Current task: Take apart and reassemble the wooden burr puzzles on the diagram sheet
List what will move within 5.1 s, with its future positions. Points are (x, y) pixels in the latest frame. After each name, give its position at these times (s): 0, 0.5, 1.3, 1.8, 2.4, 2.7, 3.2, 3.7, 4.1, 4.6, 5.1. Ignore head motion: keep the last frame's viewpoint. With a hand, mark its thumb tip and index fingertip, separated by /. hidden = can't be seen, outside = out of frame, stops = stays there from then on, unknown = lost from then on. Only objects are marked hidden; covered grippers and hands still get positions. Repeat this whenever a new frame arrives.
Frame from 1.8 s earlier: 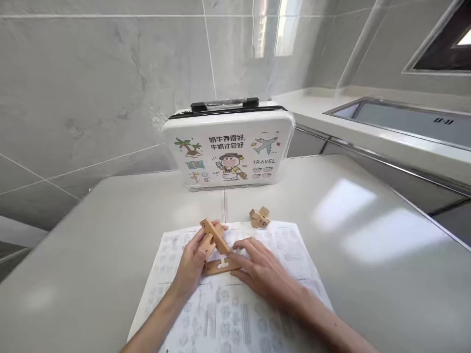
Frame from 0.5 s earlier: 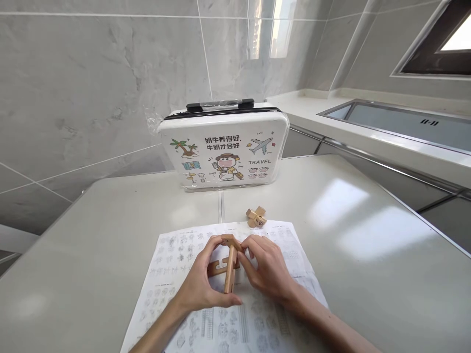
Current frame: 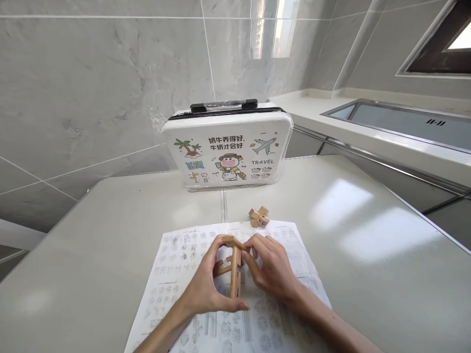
flat wooden slat with closed slot: (235, 242) (239, 235) (251, 223) (244, 230) (243, 230) (243, 228) (237, 252) (233, 258) (234, 255) (198, 240) (179, 242)
flat notched wooden slat: (235, 273) (227, 257) (228, 256) (222, 249) (223, 250) (221, 246) (211, 232) hidden hidden hidden hidden
flat notched wooden slat: (227, 265) (227, 265) (227, 265) (227, 265) (231, 264) (228, 256) (216, 240) hidden hidden hidden (171, 238)
left hand: (252, 310)/(242, 246) (235, 261)/(239, 231) (232, 255)/(245, 240) (223, 239)/(227, 239) (232, 250)/(233, 245) (235, 255)/(231, 239) (213, 235)/(215, 225) (242, 262)/(239, 232) (239, 258)/(240, 231) (200, 240)/(199, 219) (180, 239)/(176, 222)
right hand: (247, 251)/(246, 257) (249, 245)/(250, 253) (254, 234)/(257, 242) (249, 240)/(253, 247) (248, 241)/(253, 248) (249, 240)/(252, 246) (245, 242)/(243, 242) (242, 253)/(236, 244) (246, 247)/(237, 239) stops

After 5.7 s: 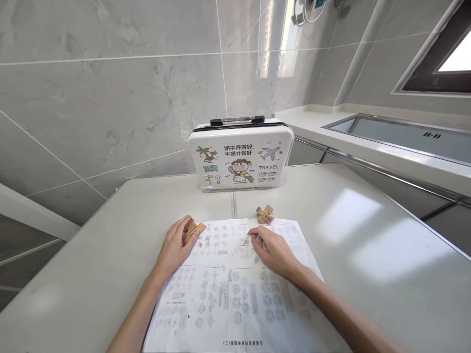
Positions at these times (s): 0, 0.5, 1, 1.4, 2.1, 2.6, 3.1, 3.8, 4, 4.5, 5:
short notched wooden block: (264, 215) (262, 215) (263, 213) (254, 218) (250, 236) (253, 232) (249, 231) (254, 238) stops
short notched wooden block: hidden hidden hidden hidden hidden hidden hidden (240, 229) (234, 221) (241, 224) (243, 224)
short notched wooden block: hidden hidden hidden hidden hidden hidden hidden (241, 234) (232, 228) (240, 230) (242, 231)
left hand: (197, 231)/(193, 217) (198, 232)/(193, 218) (199, 234)/(197, 217) (238, 234)/(234, 215) (258, 256)/(259, 225) (263, 248)/(259, 221) (257, 241)/(250, 222) (248, 234)/(247, 225) (238, 223)/(238, 218) (245, 232)/(242, 219) (247, 235)/(242, 218)
right hand: (255, 237)/(249, 237) (267, 221)/(265, 214) (266, 216)/(270, 225) (261, 221)/(264, 231) (253, 245)/(258, 256) (259, 235)/(256, 232) (254, 234)/(249, 232) (253, 249)/(247, 229) (252, 247)/(250, 224) (249, 246)/(250, 225) (252, 233)/(249, 230)

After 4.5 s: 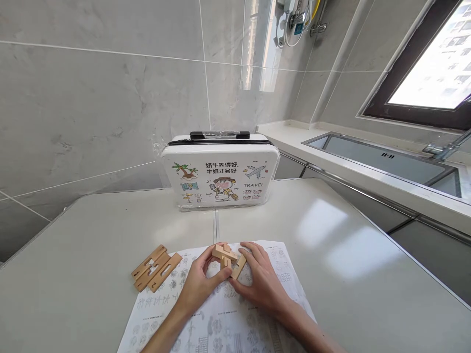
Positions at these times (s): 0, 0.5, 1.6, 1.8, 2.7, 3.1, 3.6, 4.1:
short notched wooden block: (238, 267) (239, 267) (239, 267) (239, 267) (228, 276) (224, 270) (160, 311) (131, 316)
short notched wooden block: (226, 254) (228, 253) (255, 246) (255, 250) (238, 274) (231, 267) (170, 302) (142, 303)
short notched wooden block: (225, 262) (227, 263) (221, 258) (223, 262) (220, 280) (216, 273) (150, 321) (120, 328)
left hand: (231, 266)/(228, 246) (233, 268)/(228, 245) (227, 270)/(223, 246) (229, 275)/(226, 248) (235, 291)/(238, 258) (233, 282)/(234, 256) (170, 318)/(162, 286) (150, 312)/(130, 296)
right hand: (235, 277)/(236, 251) (239, 263)/(235, 258) (257, 251)/(264, 256) (259, 257)/(263, 260) (239, 280)/(241, 281) (234, 277)/(232, 274) (234, 275)/(230, 274) (238, 274)/(233, 277)

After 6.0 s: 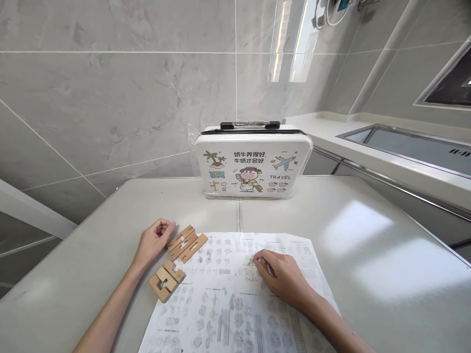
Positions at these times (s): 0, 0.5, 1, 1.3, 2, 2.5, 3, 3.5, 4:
left hand: (176, 223)/(172, 231) (177, 223)/(172, 231) (177, 223)/(172, 231) (177, 223)/(172, 231) (178, 223)/(173, 232) (177, 224)/(172, 232) (178, 223)/(173, 232) (186, 240)/(180, 243) (190, 242)/(178, 248)

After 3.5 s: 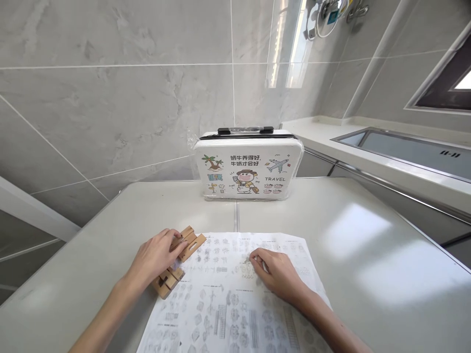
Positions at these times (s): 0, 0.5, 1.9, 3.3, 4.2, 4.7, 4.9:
flat wooden slat with closed slot: (192, 248) (191, 246) (213, 252) (242, 278) (244, 277) (245, 280) (244, 284)
flat notched wooden slat: (183, 234) (182, 233) (207, 234) (234, 249) (233, 244) stops
flat notched wooden slat: (186, 241) (186, 239) (212, 243) (238, 260) (238, 254) stops
left hand: (186, 241)/(181, 244) (190, 243)/(179, 249) (213, 246)/(203, 251) (234, 251)/(228, 256) (224, 241)/(222, 260) stops
right hand: (255, 259)/(253, 266) (253, 257)/(249, 262) (251, 256)/(247, 261) (247, 288)/(248, 272) (250, 284)/(252, 271) (252, 289)/(253, 274) (251, 292)/(253, 277)

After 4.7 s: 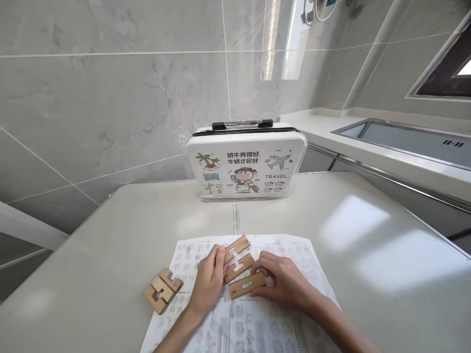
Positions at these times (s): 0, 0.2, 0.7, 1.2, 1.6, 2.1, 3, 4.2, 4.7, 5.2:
flat wooden slat with closed slot: (247, 285) (247, 290) (246, 284) (259, 246) (259, 240) (255, 244) (258, 248) (244, 259) (232, 246) (235, 247)
flat notched wooden slat: (235, 248) (234, 248) (233, 246) (225, 240) (242, 251) (245, 258) (243, 259) (241, 259) (231, 252) (235, 253)
flat notched wooden slat: (239, 268) (239, 268) (239, 268) (239, 268) (239, 268) (239, 268) (239, 268) (239, 268) (240, 275) (257, 249)
left hand: (224, 247)/(223, 268) (224, 247)/(223, 267) (222, 246)/(222, 265) (224, 245)/(228, 247) (240, 258)/(246, 260) (245, 263)/(254, 263) (242, 260)/(252, 264) (242, 259)/(244, 276) (229, 249)/(237, 262) (236, 255)/(247, 255)
right hand: (255, 294)/(256, 279) (254, 298)/(256, 282) (253, 287)/(264, 285) (264, 246)/(264, 256) (266, 245)/(255, 238) (263, 256)/(252, 238) (266, 261)/(253, 240) (255, 273)/(239, 254) (247, 295)/(245, 248) (263, 252)/(260, 239)

